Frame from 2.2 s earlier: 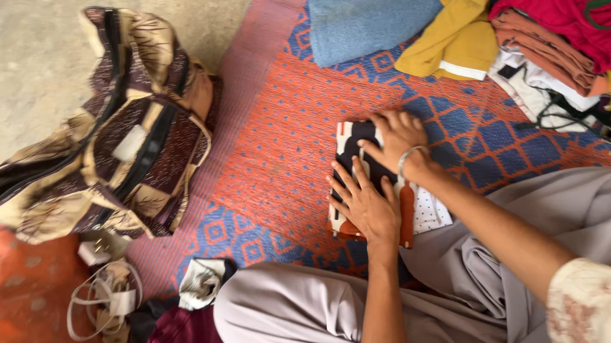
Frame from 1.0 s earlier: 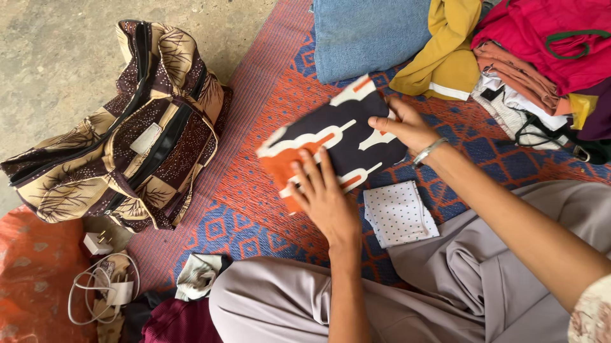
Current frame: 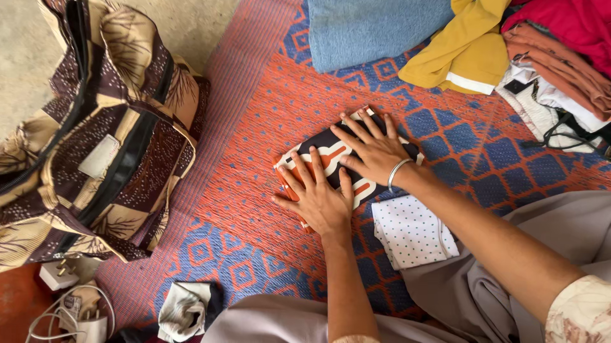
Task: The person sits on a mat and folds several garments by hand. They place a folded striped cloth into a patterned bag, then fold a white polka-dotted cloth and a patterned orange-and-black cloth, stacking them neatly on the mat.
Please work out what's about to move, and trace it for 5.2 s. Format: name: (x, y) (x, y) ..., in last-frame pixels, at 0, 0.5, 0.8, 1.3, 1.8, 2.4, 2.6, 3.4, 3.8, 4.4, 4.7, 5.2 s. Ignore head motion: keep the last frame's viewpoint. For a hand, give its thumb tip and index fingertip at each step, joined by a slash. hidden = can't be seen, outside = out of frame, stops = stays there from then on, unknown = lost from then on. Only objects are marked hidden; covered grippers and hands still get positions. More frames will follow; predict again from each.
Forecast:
white polka-dotted cloth: (413, 231) (413, 231) (413, 231) (413, 231) (413, 231) (413, 231) (413, 231) (413, 231) (413, 231) (413, 231) (426, 226) (428, 219)
left hand: (342, 168)/(312, 149) (341, 168)/(303, 156) (337, 166)/(302, 154) (337, 165)/(301, 154) (334, 168)/(299, 155) (334, 165)/(301, 155) (337, 164)/(301, 154) (335, 165)/(301, 155) (334, 164)/(299, 154) (333, 168)/(301, 158) (396, 205)/(348, 187) (422, 213)/(400, 206)
right hand: (342, 159)/(335, 127) (346, 131)/(375, 106) (317, 174)/(312, 144) (342, 148)/(350, 110) (361, 130)/(378, 99) (348, 143)/(353, 114) (335, 171)/(325, 146) (335, 163)/(328, 132) (333, 163)/(328, 135) (408, 166)/(416, 134) (420, 204)/(431, 170) (418, 194)/(418, 183)

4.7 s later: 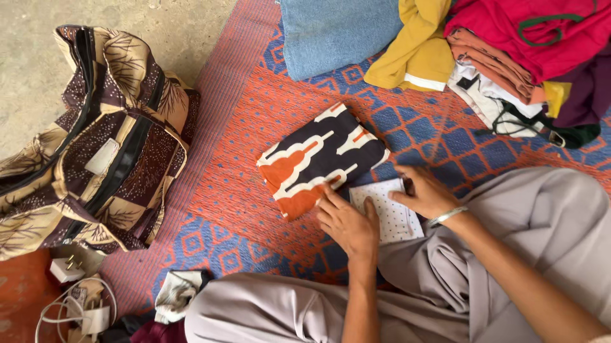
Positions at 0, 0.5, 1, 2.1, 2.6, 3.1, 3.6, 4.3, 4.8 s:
white polka-dotted cloth: (386, 211) (389, 204) (372, 176) (339, 147) stops
left hand: (367, 197)/(322, 184) (388, 202)/(371, 198) (365, 177)/(341, 170) (341, 173)/(324, 159) unknown
right hand: (390, 195)/(398, 164) (388, 186)/(388, 176) (382, 178)/(380, 170) (333, 161)/(327, 134) (333, 161)/(326, 134) (332, 161)/(326, 134) (332, 160)/(326, 134) (332, 167)/(327, 137) (338, 182)/(340, 133)

